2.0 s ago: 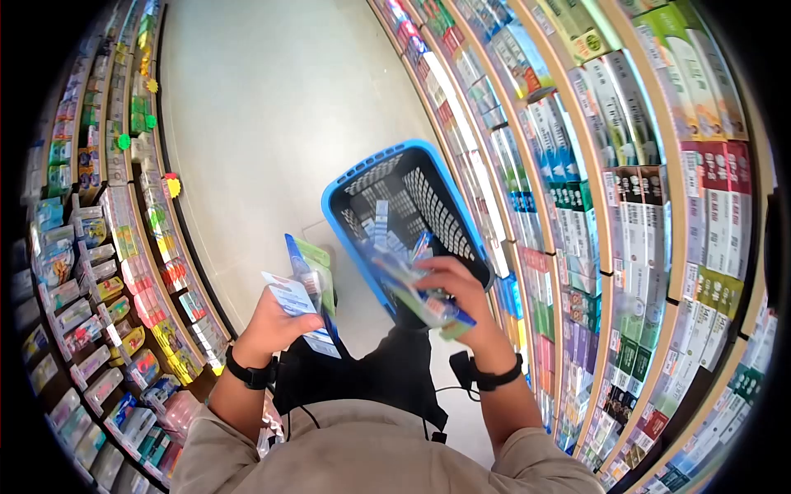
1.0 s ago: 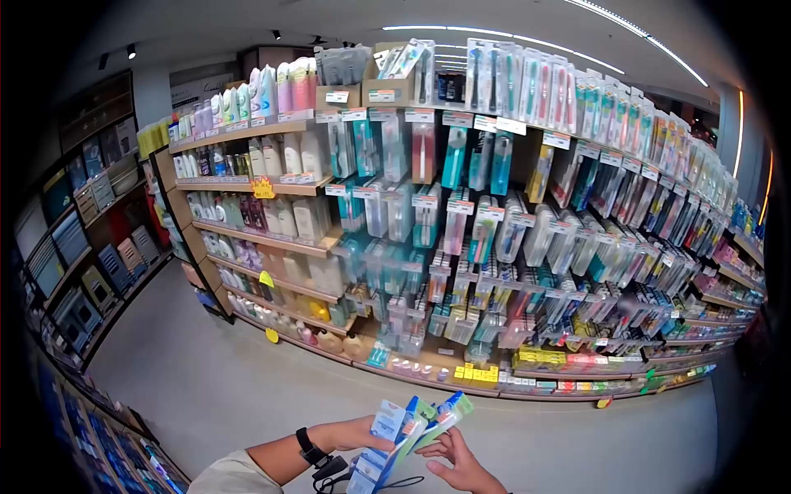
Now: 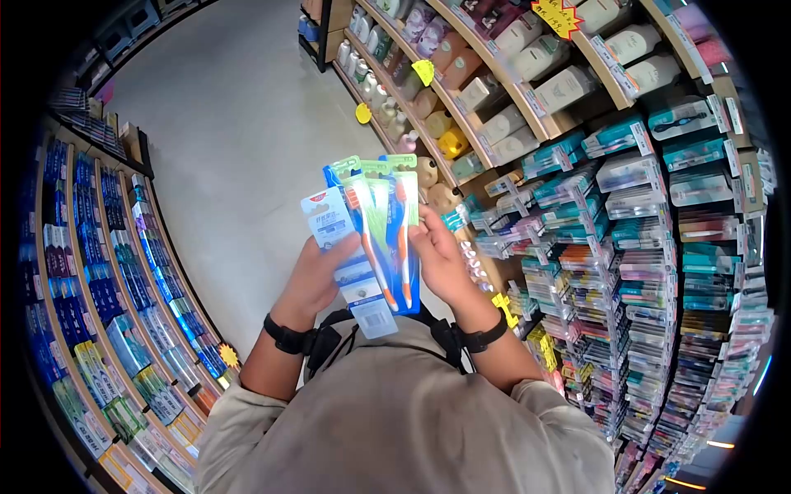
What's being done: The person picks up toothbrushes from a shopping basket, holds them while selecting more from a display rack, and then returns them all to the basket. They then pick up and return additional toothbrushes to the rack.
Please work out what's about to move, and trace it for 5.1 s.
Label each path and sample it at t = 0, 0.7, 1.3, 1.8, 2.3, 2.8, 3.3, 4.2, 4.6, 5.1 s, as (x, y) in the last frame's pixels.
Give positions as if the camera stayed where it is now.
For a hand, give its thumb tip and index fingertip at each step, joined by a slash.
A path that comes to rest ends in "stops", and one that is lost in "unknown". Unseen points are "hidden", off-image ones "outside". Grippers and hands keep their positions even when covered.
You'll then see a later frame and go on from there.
green toothbrush in blue-green pack: (349, 263) (285, 145) (316, 130) (452, 346) (487, 428) (562, 447) (576, 446) (547, 444) (515, 402) (502, 324)
orange toothbrush in blue-green pack: (371, 241) (308, 119) (391, 165) (463, 364) (492, 436) (564, 454) (578, 451) (555, 443) (528, 403) (513, 320)
green toothbrush in blue-green pack: (382, 216) (395, 195) (407, 177) (467, 374) (494, 448) (553, 465) (570, 458) (575, 417) (550, 385) (529, 270)
orange toothbrush in blue-green pack: (403, 232) (334, 111) (416, 188) (473, 381) (496, 454) (552, 475) (573, 463) (586, 413) (564, 381) (536, 282)
left hand: (355, 237)/(361, 218) (287, 125)/(303, 123) (330, 88)/(357, 109) (469, 356)/(476, 346) (493, 439)/(495, 431) (565, 455)/(563, 453) (580, 452)/(577, 449) (552, 451)/(550, 443) (524, 413)/(526, 399) (516, 326)/(508, 312)
right hand: (410, 230)/(400, 210) (311, 135)/(312, 120) (381, 175)/(408, 176) (455, 374)/(474, 361) (490, 450)/(498, 443) (549, 467)/(549, 465) (571, 460)/(569, 457) (579, 419)/(578, 412) (553, 389)/(551, 379) (528, 295)/(521, 281)

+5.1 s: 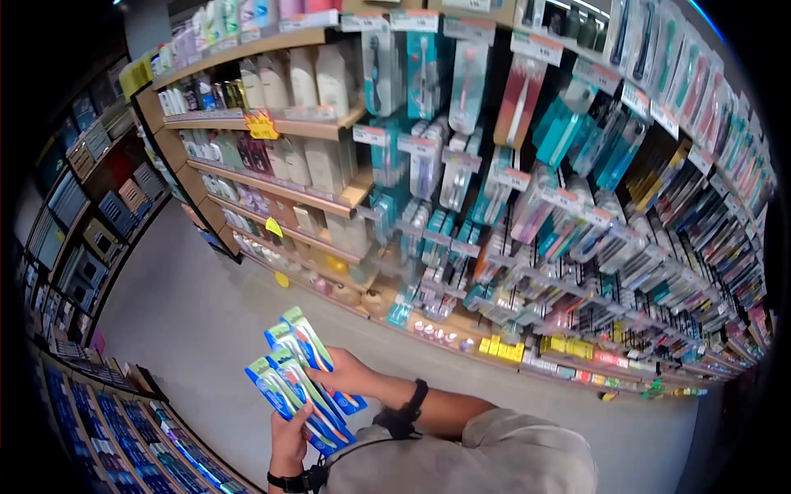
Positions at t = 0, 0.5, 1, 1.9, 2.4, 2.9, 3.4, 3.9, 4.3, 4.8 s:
green toothbrush in blue-green pack: (292, 405) (303, 357) (346, 436) outside (650, 479) (679, 434) (676, 439) (650, 464) (633, 479) (641, 452)
orange toothbrush in blue-green pack: (310, 398) (325, 363) (363, 453) outside (648, 492) (681, 441) (679, 438) (655, 457) (640, 473) (647, 446)
green toothbrush in blue-green pack: (297, 353) (323, 315) (392, 420) outside (662, 473) (689, 428) (680, 416) (664, 446) (649, 467) (650, 434)
orange toothbrush in blue-green pack: (320, 356) (343, 326) (405, 435) outside (660, 487) (692, 435) (685, 418) (670, 433) (659, 454) (655, 428)
left hand: (307, 402)/(306, 393) (320, 371)/(324, 362) (351, 459)/(369, 448) outside (647, 492)/(645, 493) (681, 443)/(678, 443) (681, 440)/(678, 436) (656, 461)/(652, 454) (642, 477)/(638, 470) (649, 450)/(644, 442)
right hand: (307, 372)/(304, 364) (332, 339)/(331, 327) (381, 440)/(390, 432) outside (648, 486)/(645, 488) (683, 441)/(682, 439) (680, 434)/(678, 430) (666, 451)/(663, 447) (653, 472)/(650, 467) (651, 445)/(648, 440)

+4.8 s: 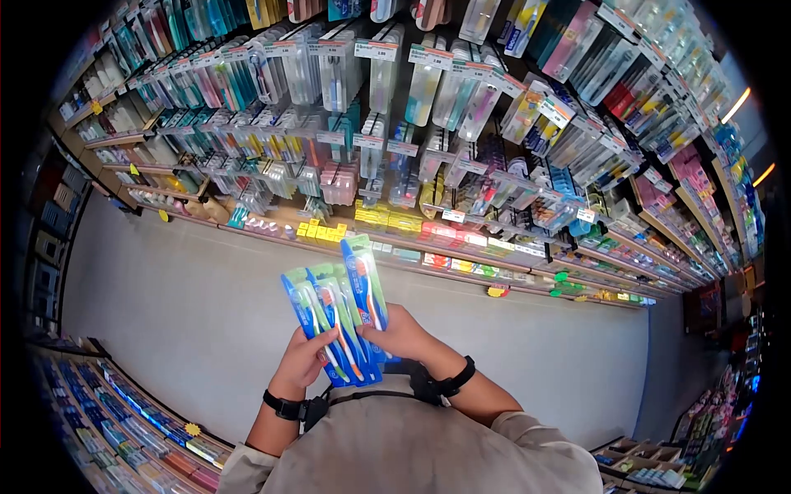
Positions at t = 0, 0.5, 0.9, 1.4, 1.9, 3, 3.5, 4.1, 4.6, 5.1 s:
green toothbrush in blue-green pack: (314, 326) (348, 281) (351, 266) (316, 297) (248, 334) (236, 308) (271, 264) (283, 243) (317, 233) (293, 269)
orange toothbrush in blue-green pack: (340, 322) (367, 270) (370, 254) (337, 284) (267, 324) (249, 306) (283, 264) (295, 244) (337, 230) (312, 268)
green toothbrush in blue-green pack: (351, 303) (372, 247) (375, 238) (338, 258) (271, 307) hidden hidden hidden (343, 212) (316, 240)
orange toothbrush in blue-green pack: (367, 294) (393, 240) (393, 232) (346, 253) (283, 306) (249, 290) (281, 250) (294, 230) (355, 213) (356, 236)
left hand: (335, 329)/(338, 314) (359, 271)/(357, 262) (370, 258)/(364, 252) (329, 288)/(327, 280) (258, 328)/(266, 316) (228, 303)/(239, 290) (264, 260)/(271, 251) (274, 235)/(282, 227) (330, 229)/(336, 227) (303, 262)/(313, 259)
right hand: (361, 327)/(358, 316) (396, 260)/(387, 252) (395, 248)/(386, 245) (348, 268)/(337, 265) (283, 332)/(279, 321) (373, 226)/(377, 217) (391, 159)/(415, 141) (394, 163)/(403, 149) (362, 216)/(356, 226) (355, 221)/(355, 216)

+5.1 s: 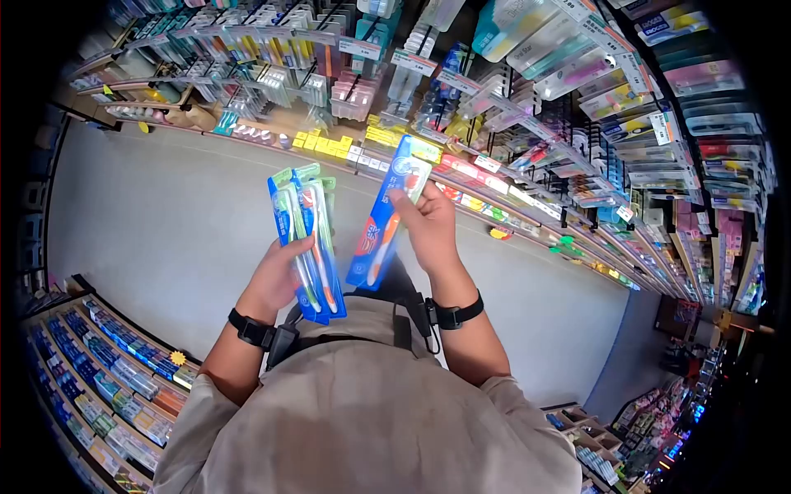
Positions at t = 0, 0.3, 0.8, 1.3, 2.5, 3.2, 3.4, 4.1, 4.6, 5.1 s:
green toothbrush in blue-green pack: (295, 245) (317, 185) (351, 143) (359, 136) (380, 142) (370, 136) (375, 133) (424, 124) (383, 128) (382, 129)
orange toothbrush in blue-green pack: (321, 245) (343, 181) (371, 140) (380, 136) (397, 142) (389, 135) (396, 133) (448, 130) (405, 127) (400, 127)
green toothbrush in blue-green pack: (329, 204) hidden hidden hidden hidden hidden hidden (456, 108) (440, 144) (437, 102)
orange toothbrush in blue-green pack: (392, 214) (429, 168) (439, 104) (442, 98) (441, 104) (445, 86) hidden hidden hidden hidden
left hand: (309, 239)/(322, 227) (330, 173)/(342, 170) (359, 131)/(363, 132) (372, 126)/(374, 128) (391, 133)/(391, 133) (383, 127)/(385, 128) (389, 126)/(392, 127) (448, 136)/(448, 128) (408, 127)/(399, 117) (402, 130)/(395, 123)
right hand: (392, 191)/(392, 181) (432, 161)/(428, 155) (442, 103)/(440, 102) (441, 100)/(445, 87) (444, 97)/(446, 89) (444, 84)/(445, 86) (429, 101)/(441, 97) (444, 144)/(437, 130) (445, 148)/(443, 140) (448, 111)/(448, 106)

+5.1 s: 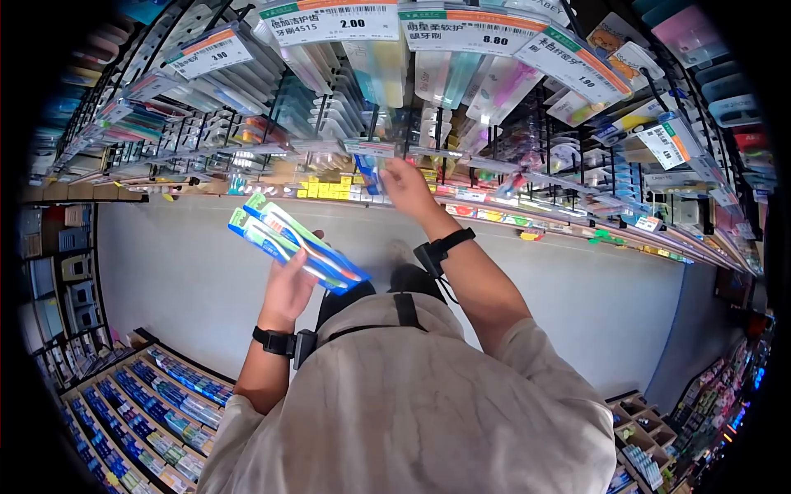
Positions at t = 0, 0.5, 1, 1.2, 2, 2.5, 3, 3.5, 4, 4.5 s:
green toothbrush in blue-green pack: (287, 252) (285, 249) (288, 246) (288, 246) (308, 232) (298, 253) (301, 253) (299, 250) (307, 242) (310, 228)
orange toothbrush in blue-green pack: (307, 241) (307, 238) (310, 236) (312, 235) (383, 219) (379, 167) (377, 161) (379, 167) (386, 144) hidden
green toothbrush in blue-green pack: (368, 167) (373, 156) (376, 167) (382, 145) hidden hidden hidden hidden hidden hidden
left hand: (302, 251)/(306, 231) (301, 248)/(308, 232) (307, 247)/(313, 233) (306, 248)/(312, 232) (330, 232)/(332, 221) (316, 251)/(317, 242) (321, 254)/(322, 243) (323, 256)/(323, 243) (332, 249)/(332, 238) (324, 225)/(333, 223)
right hand: (382, 173)/(383, 165) (383, 165)/(386, 155) (384, 170)/(384, 160) (390, 154)/(396, 142) (393, 237)/(388, 231) (382, 190)/(377, 183) (376, 184)/(375, 180) (380, 192)/(376, 187) (381, 162)/(382, 159) (338, 260)/(331, 248)

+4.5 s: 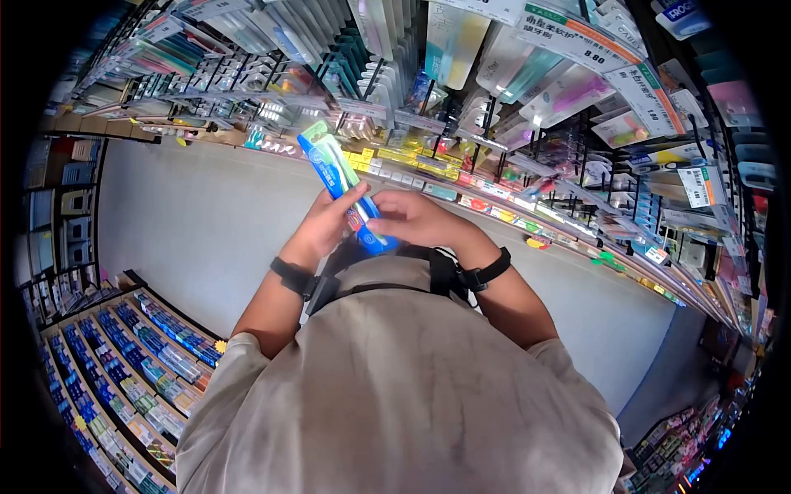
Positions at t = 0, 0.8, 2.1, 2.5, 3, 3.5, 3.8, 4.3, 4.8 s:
green toothbrush in blue-green pack: (346, 188) (420, 146) (427, 114) (424, 145) (418, 131) (421, 114) (418, 129) (429, 92) (429, 92)
left hand: (361, 187)/(368, 188) (368, 206)/(378, 201) (357, 219)/(368, 214) (333, 221)/(346, 217) (307, 225)/(320, 220) (312, 239)/(325, 235) (308, 240)/(321, 236) (258, 262)/(271, 260) (341, 210)/(356, 212)
right hand: (372, 225)/(363, 212) (417, 171)/(421, 163) (428, 138)/(442, 131) (421, 157)/(436, 158) (407, 138)/(415, 143) (406, 130)/(412, 126) (407, 161)/(411, 153) (419, 186)/(441, 171) (448, 332)/(449, 333)

